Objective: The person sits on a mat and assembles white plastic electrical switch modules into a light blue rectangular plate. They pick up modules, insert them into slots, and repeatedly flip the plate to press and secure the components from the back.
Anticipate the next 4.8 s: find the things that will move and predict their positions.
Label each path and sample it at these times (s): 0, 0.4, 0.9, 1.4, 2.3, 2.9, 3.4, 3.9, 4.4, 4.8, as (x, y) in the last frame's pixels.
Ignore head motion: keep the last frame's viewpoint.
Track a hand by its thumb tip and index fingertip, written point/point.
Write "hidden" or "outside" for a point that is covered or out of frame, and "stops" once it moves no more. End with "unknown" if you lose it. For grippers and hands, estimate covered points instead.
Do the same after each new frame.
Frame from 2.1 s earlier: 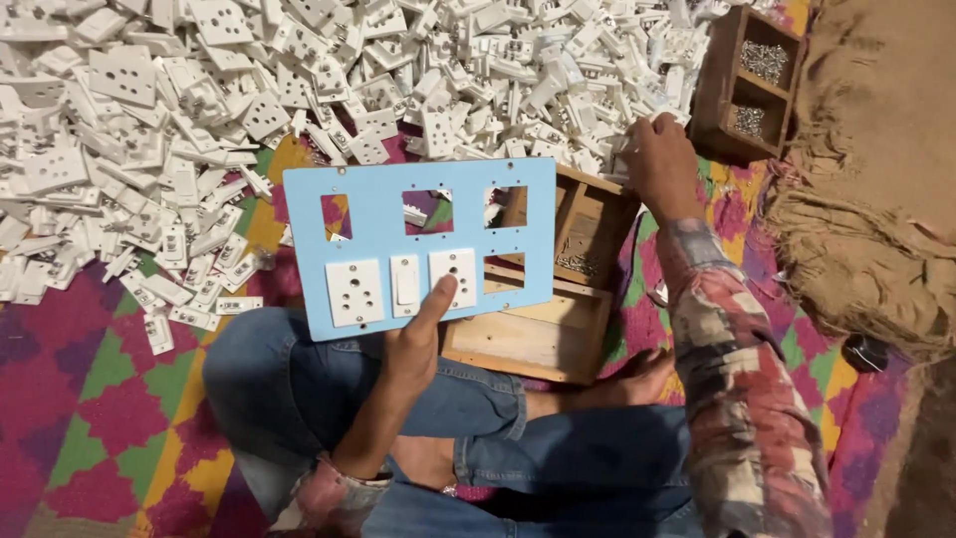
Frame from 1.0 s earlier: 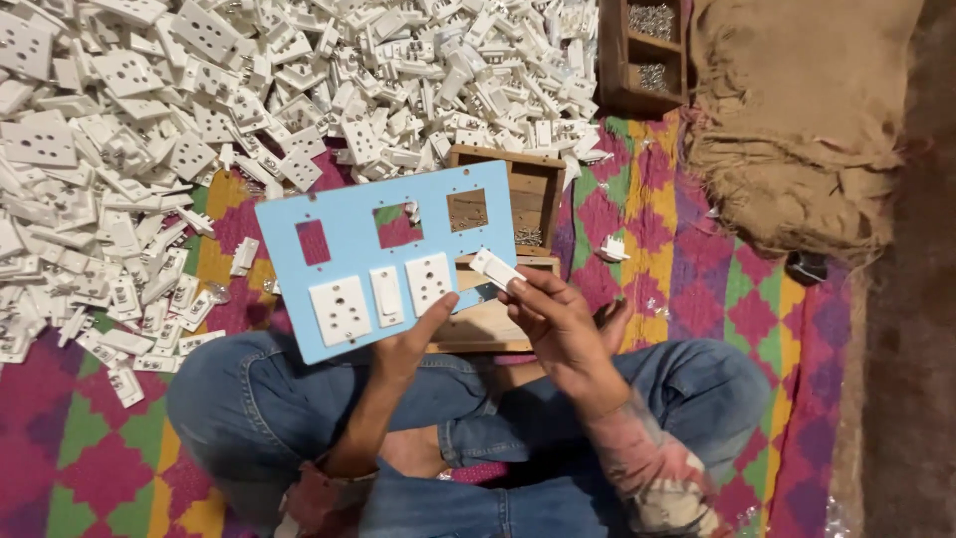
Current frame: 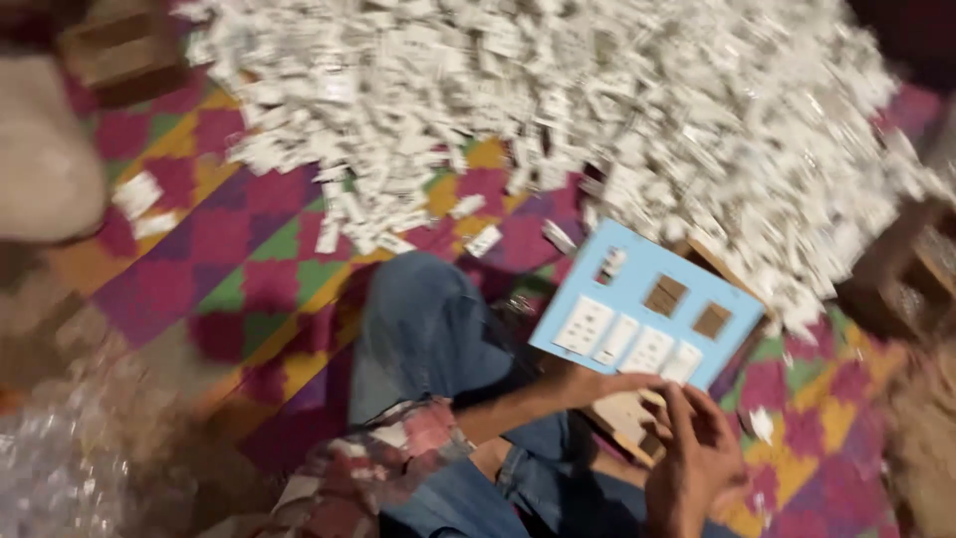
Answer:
light blue switchboard plate: (650, 314) (648, 295) (645, 309) (632, 308) (645, 313) (558, 277) (497, 257) (516, 276) (526, 275) (524, 277)
white rocker switch module: (681, 363) (691, 353) (686, 356) (671, 361) (676, 372) (613, 333) (561, 310) (575, 337) (582, 336) (583, 334)
left hand: (654, 390)/(651, 356) (663, 383)/(665, 348) (643, 375)/(649, 347) (646, 381)/(648, 359) (650, 394)/(649, 379) (593, 357)/(595, 348) (548, 333)/(545, 313) (563, 359)/(564, 348) (567, 358)/(564, 351) (570, 362)/(568, 355)
right hand: (670, 395)/(679, 387) (682, 368)/(689, 379) (683, 368)/(731, 337) (666, 377)/(708, 338) (706, 365)/(718, 349) (703, 387)/(694, 372) (653, 350)/(661, 340) (653, 336)/(657, 334) (694, 331)/(699, 331) (611, 365)/(624, 355)

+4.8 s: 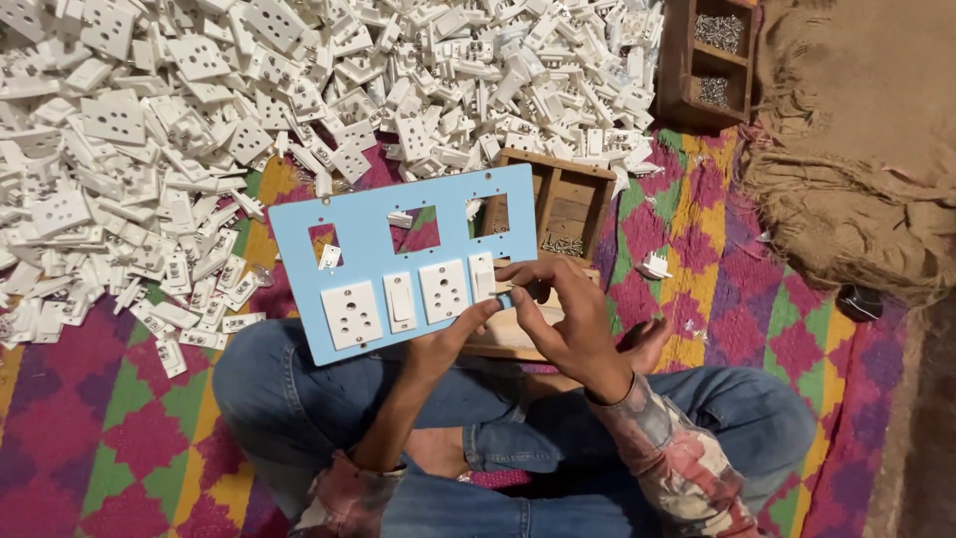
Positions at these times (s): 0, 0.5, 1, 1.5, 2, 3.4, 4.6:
light blue switchboard plate: (408, 259) (422, 278) (447, 299) (442, 269) (502, 260) (355, 266) (463, 288)
white rocker switch module: (482, 276) (494, 287) (503, 295) (507, 299) (545, 295) (337, 230) (443, 239)
left hand: (491, 305)/(487, 300) (495, 315)/(492, 297) (487, 324)/(478, 300) (508, 331)/(506, 301) (522, 354)/(510, 303) (350, 307)/(371, 248) (414, 292)/(465, 273)
right hand: (514, 290)/(519, 275) (515, 294)/(523, 280) (519, 298)/(527, 285) (534, 262)/(526, 250) (583, 239)/(569, 254) (559, 245)/(558, 237) (530, 219)/(540, 212)

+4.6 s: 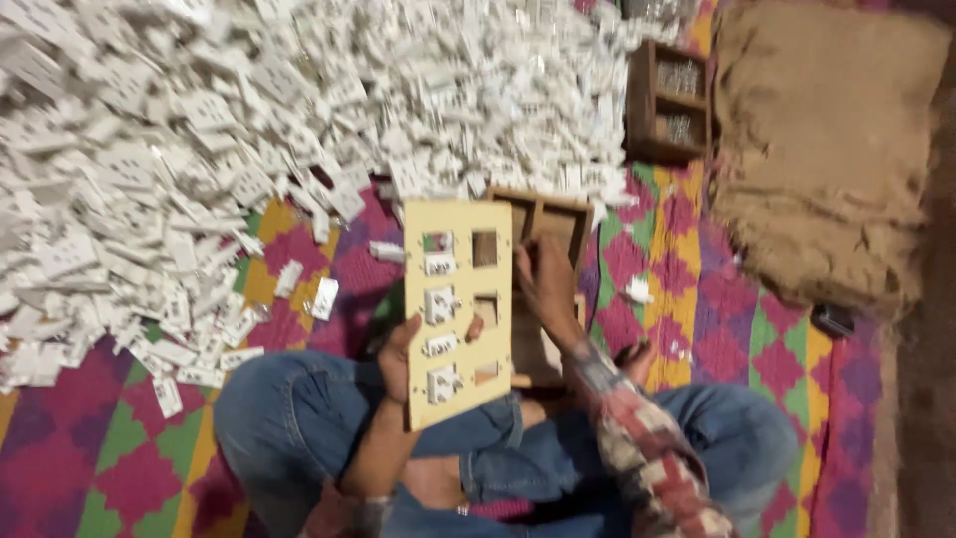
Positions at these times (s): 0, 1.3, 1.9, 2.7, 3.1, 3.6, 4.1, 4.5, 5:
light blue switchboard plate: (459, 309) (513, 335) (512, 344) (512, 363) (516, 367) (506, 358) (513, 358) stops
white rocker switch module: (439, 265) (522, 293) (516, 294) (516, 314) (513, 326) (491, 313) (497, 316) stops
left hand: (413, 315)/(460, 295) (498, 330)/(526, 316) (489, 330)/(523, 333) (480, 355)/(523, 352) (470, 368)/(524, 356) (450, 355)/(509, 346) (452, 362)/(513, 344) stops
right hand: (519, 247)/(528, 240) (541, 308)/(538, 295) (534, 309)/(534, 298) (531, 331)/(539, 315) (526, 345)/(538, 332) (506, 359)/(518, 344) (512, 361)/(535, 337) (512, 359)/(532, 328) (509, 363)/(528, 350)

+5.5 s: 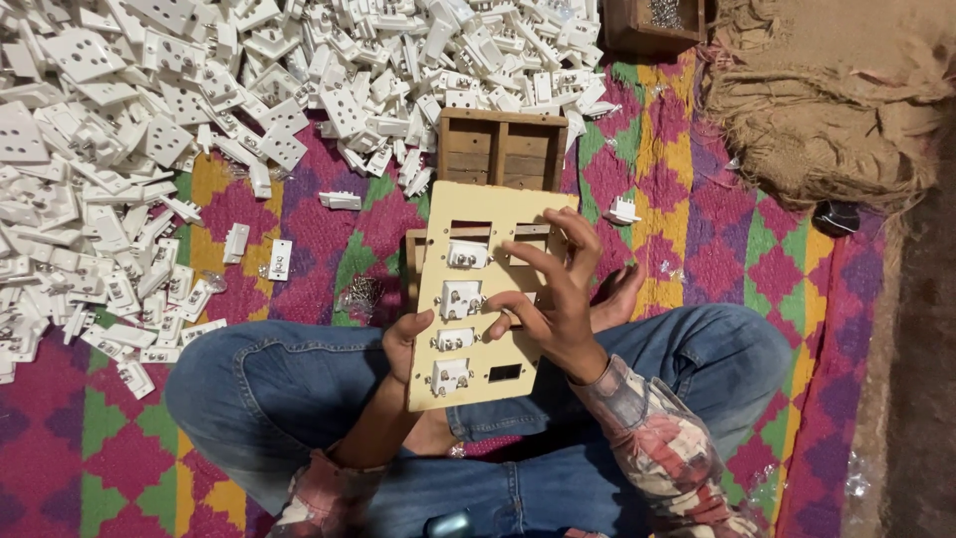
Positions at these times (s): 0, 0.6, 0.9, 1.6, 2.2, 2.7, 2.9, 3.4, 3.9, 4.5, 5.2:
light blue switchboard plate: (490, 296) (489, 297) (489, 295) (403, 266) (414, 265) stops
white rocker switch module: (466, 256) (465, 258) (467, 255) (439, 256) (463, 255) (466, 254) (465, 254) (464, 252) (468, 255) (467, 251) (466, 246)
left hand: (421, 316)/(487, 287) (422, 320)/(489, 292) (426, 320)/(492, 296) (460, 299)/(413, 224) (468, 299)/(441, 227) (471, 297)/(445, 226) (471, 298)/(443, 227) (469, 297)/(441, 227) (471, 299)/(445, 227) (471, 289)/(447, 227) (474, 291)/(448, 228)
right hand: (484, 300)/(507, 257) (487, 299)/(504, 276) (493, 296)/(503, 284) (542, 206)/(537, 195) (532, 208)/(526, 199) (530, 203)/(539, 193) (533, 198)/(532, 190) (536, 217)/(523, 203) (533, 209)/(529, 200) (490, 263)/(492, 247) (475, 252)/(515, 200)

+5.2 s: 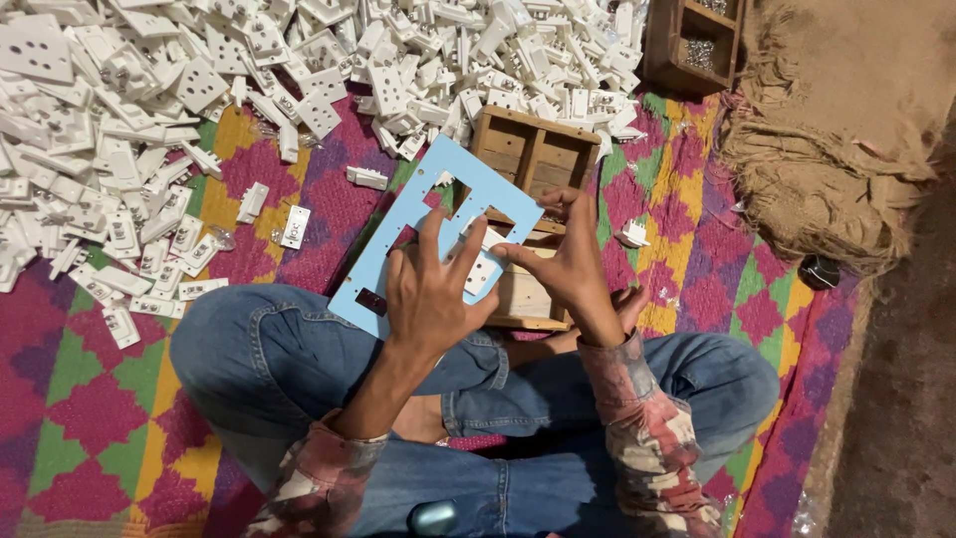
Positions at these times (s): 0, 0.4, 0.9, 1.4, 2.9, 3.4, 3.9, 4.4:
light blue switchboard plate: (435, 250) (434, 247) (433, 248) (436, 247) (426, 241) (447, 248) (496, 295) (494, 299)
white rocker switch module: (490, 241) (486, 240) (483, 237) (483, 231) (424, 187) (457, 201) (528, 253) (523, 265)
left hand: (489, 285)/(478, 220) (486, 279)/(472, 217) (486, 282)/(469, 217) (493, 286)/(464, 214) (383, 248)/(432, 227) (419, 264)/(436, 196) (489, 300)/(508, 241) (495, 311)/(516, 247)
right hand: (497, 248)/(543, 205) (495, 249)/(501, 216) (491, 245)/(496, 217) (511, 222)/(504, 230) (508, 178)/(512, 175) (552, 152)/(557, 143) (541, 258)/(540, 240) (541, 267)/(538, 255)

